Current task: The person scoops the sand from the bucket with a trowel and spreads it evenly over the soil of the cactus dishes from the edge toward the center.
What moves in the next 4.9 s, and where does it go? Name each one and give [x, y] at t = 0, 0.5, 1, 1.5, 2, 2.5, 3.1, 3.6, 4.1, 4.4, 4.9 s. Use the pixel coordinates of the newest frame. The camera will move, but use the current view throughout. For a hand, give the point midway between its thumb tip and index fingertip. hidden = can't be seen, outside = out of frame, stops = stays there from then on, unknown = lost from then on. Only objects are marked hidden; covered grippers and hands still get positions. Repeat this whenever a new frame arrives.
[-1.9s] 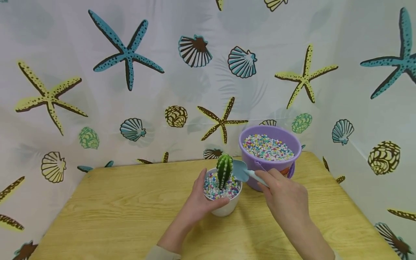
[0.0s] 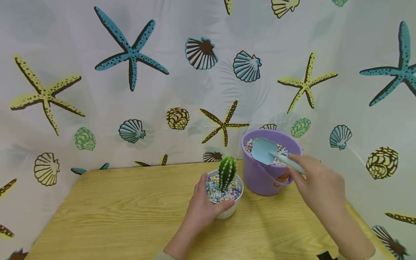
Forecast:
light blue trowel: [274, 155] [284, 149] [290, 148] [292, 149] [293, 152] [291, 154] [283, 156] [278, 153] [271, 149] stops
right hand: [268, 159] [277, 151] [280, 149] [282, 148] [281, 149] [280, 151] [268, 152] [265, 151] [259, 148] stops

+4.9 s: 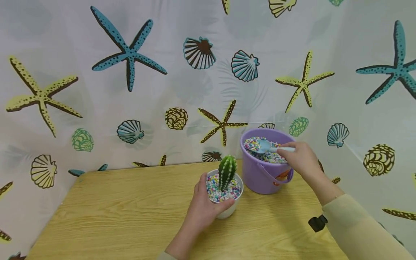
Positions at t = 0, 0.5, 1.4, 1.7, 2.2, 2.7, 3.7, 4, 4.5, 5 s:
light blue trowel: [271, 149] [275, 147] [279, 152] [280, 153] [281, 154] [281, 156] [271, 160] [267, 165] [261, 171] [259, 176]
right hand: [261, 147] [265, 146] [270, 153] [270, 154] [271, 155] [272, 156] [266, 161] [262, 164] [257, 169] [255, 172]

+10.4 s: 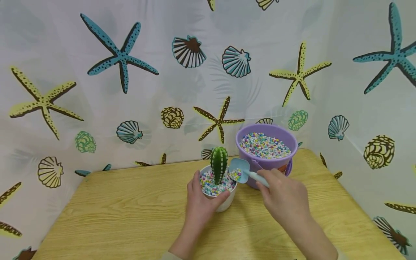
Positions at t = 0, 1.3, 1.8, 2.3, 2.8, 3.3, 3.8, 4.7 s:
light blue trowel: [248, 173] [246, 173] [246, 172] [245, 171] [246, 171] [248, 169] [249, 167] [251, 166]

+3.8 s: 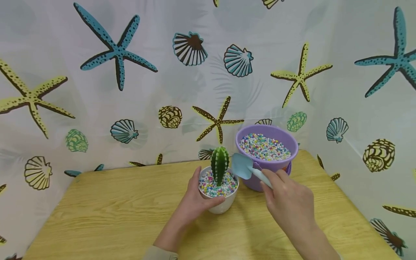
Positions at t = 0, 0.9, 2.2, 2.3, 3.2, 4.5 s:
light blue trowel: [251, 170] [253, 168] [259, 160] [260, 159] [282, 144] [292, 141]
right hand: [246, 173] [248, 171] [254, 165] [256, 164] [275, 148] [279, 142]

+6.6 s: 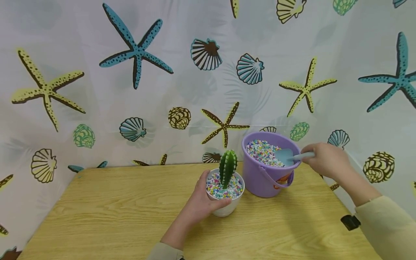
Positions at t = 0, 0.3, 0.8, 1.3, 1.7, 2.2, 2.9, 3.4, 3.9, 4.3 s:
light blue trowel: [293, 157] [291, 159] [285, 160] stops
right hand: [281, 154] [278, 155] [272, 157] [272, 157] [272, 156] [273, 157] stops

